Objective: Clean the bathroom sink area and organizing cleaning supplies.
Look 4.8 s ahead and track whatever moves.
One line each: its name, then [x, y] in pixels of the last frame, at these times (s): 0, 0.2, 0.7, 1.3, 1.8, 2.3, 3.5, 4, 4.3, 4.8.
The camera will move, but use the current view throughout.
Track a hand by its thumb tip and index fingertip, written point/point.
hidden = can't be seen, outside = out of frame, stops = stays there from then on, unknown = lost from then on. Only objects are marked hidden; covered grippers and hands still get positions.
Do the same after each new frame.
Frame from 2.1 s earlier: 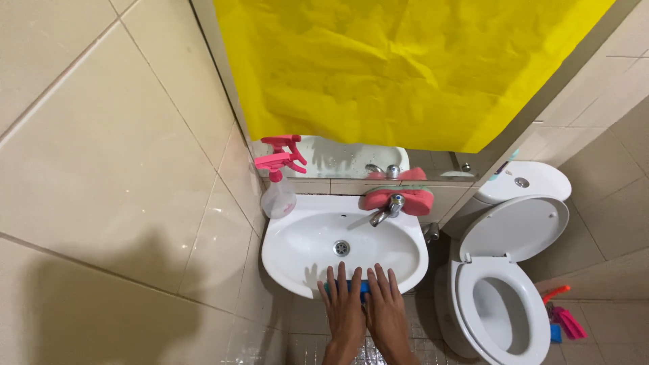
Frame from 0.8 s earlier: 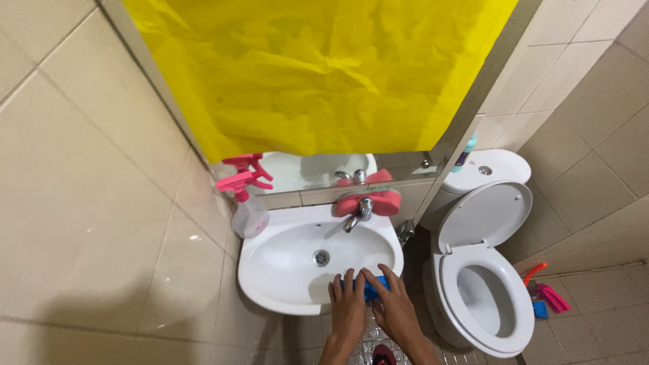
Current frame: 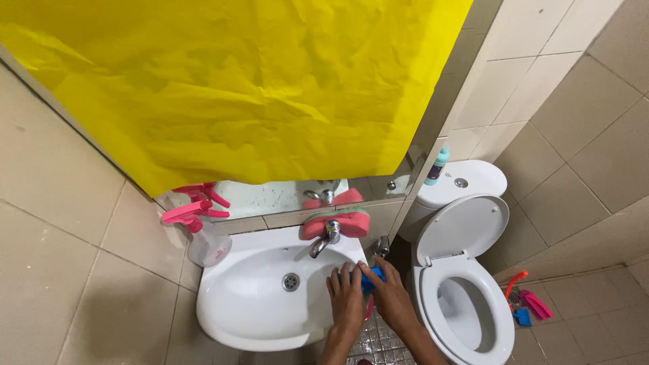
blue scrub brush: [367, 278] [365, 270] [356, 264] [353, 276] [345, 280] [325, 287] [312, 294] [290, 304] [299, 300] [294, 297]
left hand: [359, 294]/[356, 265] [358, 286]/[354, 259] [352, 281]/[343, 257] [352, 294]/[336, 268] [342, 295]/[333, 272] [319, 304]/[316, 280] [307, 311]/[307, 289] [281, 317]/[283, 293] [292, 316]/[294, 291] [286, 308]/[287, 287]
right hand: [375, 292]/[360, 262] [375, 283]/[358, 257] [371, 273]/[347, 254] [366, 283]/[340, 266] [358, 284]/[330, 269] [333, 290]/[314, 273] [321, 302]/[304, 278] [298, 312]/[287, 286] [310, 306]/[296, 283] [302, 305]/[292, 280]

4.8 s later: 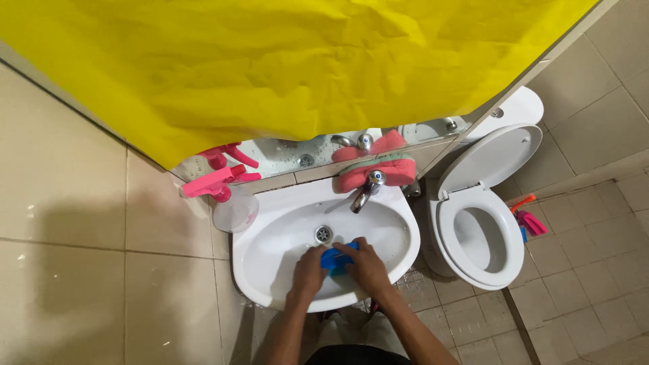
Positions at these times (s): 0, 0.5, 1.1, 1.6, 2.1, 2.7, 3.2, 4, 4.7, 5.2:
blue scrub brush: [337, 260] [342, 259] [323, 265] [349, 254] [324, 266] [299, 257] [303, 241] [301, 228] [294, 231] [309, 224]
left hand: [326, 269]/[325, 247] [332, 271]/[330, 249] [312, 278]/[313, 256] [342, 269]/[335, 246] [313, 279]/[311, 258] [283, 266]/[286, 244] [292, 251]/[293, 236] [291, 247]/[292, 236] [295, 257]/[264, 244] [287, 234]/[296, 230]
right hand: [350, 269]/[336, 244] [357, 266]/[340, 243] [338, 275]/[325, 249] [364, 263]/[345, 240] [338, 276]/[325, 250] [309, 268]/[302, 243] [311, 253]/[308, 230] [321, 229]/[319, 227] [321, 234]/[321, 229] [335, 231]/[337, 218]

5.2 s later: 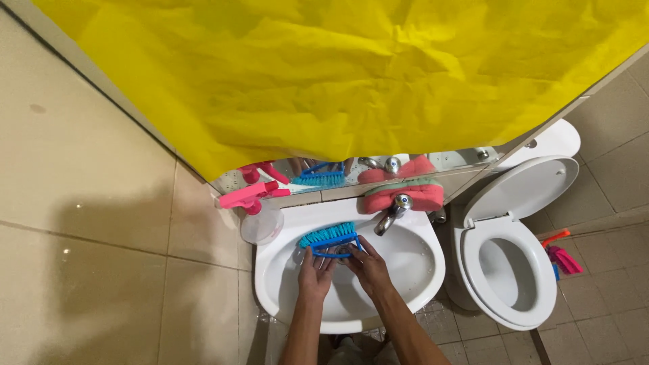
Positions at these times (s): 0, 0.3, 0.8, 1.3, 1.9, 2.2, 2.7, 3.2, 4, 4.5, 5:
blue scrub brush: [330, 240] [314, 245] [320, 243] [305, 249] [345, 238] [354, 244] [350, 240] [342, 246] [357, 257] [339, 265] [353, 253]
left hand: [306, 248]/[316, 244] [291, 258]/[305, 253] [299, 250]/[308, 248] [287, 260]/[299, 259] [326, 239]/[335, 241] [337, 239]/[343, 245] [349, 261]/[358, 238] [341, 260]/[348, 240] [345, 262]/[349, 246] [328, 277]/[329, 257] [340, 262]/[346, 244]
right hand: [356, 250]/[358, 237] [340, 247]/[341, 232] [349, 268]/[327, 243] [339, 267]/[311, 251] [374, 264]/[351, 242] [378, 264]/[362, 247] [372, 263]/[358, 247] [355, 267]/[345, 251] [382, 262]/[366, 240] [361, 278]/[350, 245] [374, 271]/[364, 235]

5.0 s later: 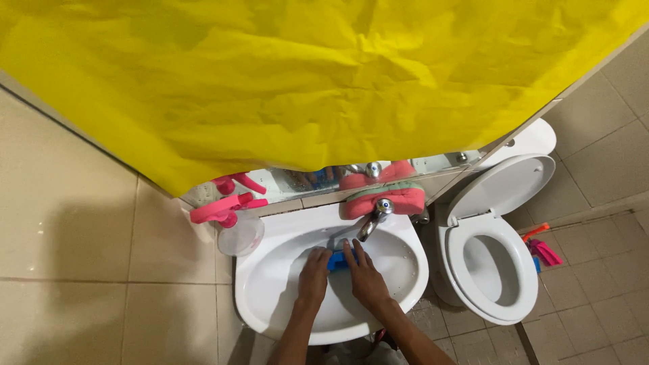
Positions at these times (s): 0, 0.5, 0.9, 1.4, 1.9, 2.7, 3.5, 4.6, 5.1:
blue scrub brush: [337, 261] [325, 271] [338, 263] [332, 267] [342, 259] [337, 261] [328, 265] [336, 267] [330, 268]
left hand: [324, 270]/[330, 252] [311, 283]/[316, 263] [330, 272]/[333, 252] [322, 283]/[322, 260] [328, 272]/[330, 252] [325, 268]/[329, 250] [313, 276]/[319, 254] [326, 280]/[327, 258] [316, 273]/[322, 257]
right hand: [359, 278]/[347, 242] [347, 284]/[333, 248] [355, 274]/[351, 239] [350, 280]/[329, 250] [355, 277]/[339, 244] [350, 278]/[339, 246] [344, 285]/[327, 251] [345, 281]/[334, 252] [347, 289]/[328, 256]

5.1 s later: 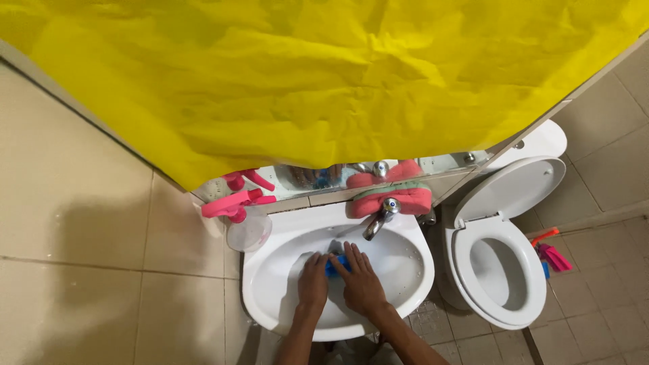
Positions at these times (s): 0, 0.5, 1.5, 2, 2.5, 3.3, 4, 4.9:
blue scrub brush: [335, 266] [344, 265] [346, 264] [336, 272] [345, 264] [350, 265] [339, 275] [358, 286]
left hand: [321, 271]/[327, 255] [333, 275]/[335, 254] [332, 276]/[333, 254] [322, 282]/[326, 263] [329, 272]/[335, 253] [343, 281]/[335, 254] [339, 292]/[325, 259] [358, 299]/[344, 273]
right hand: [351, 287]/[333, 254] [358, 280]/[341, 254] [356, 280]/[338, 252] [349, 288]/[332, 259] [357, 283]/[338, 252] [347, 286]/[341, 252] [345, 294]/[331, 260] [369, 288]/[350, 270]

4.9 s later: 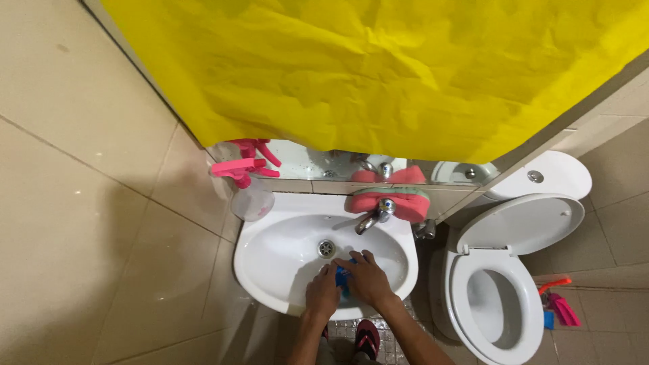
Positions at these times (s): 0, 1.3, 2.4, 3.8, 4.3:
blue scrub brush: [343, 277] [342, 282] [315, 257] [334, 249] [320, 259]
left hand: [340, 290]/[333, 263] [337, 288]/[334, 263] [305, 265]/[310, 244] [325, 257]/[329, 238] [313, 269]/[313, 254]
right hand: [352, 281]/[337, 259] [355, 287]/[338, 260] [327, 270]/[314, 241] [338, 266]/[332, 233] [324, 277]/[319, 242]

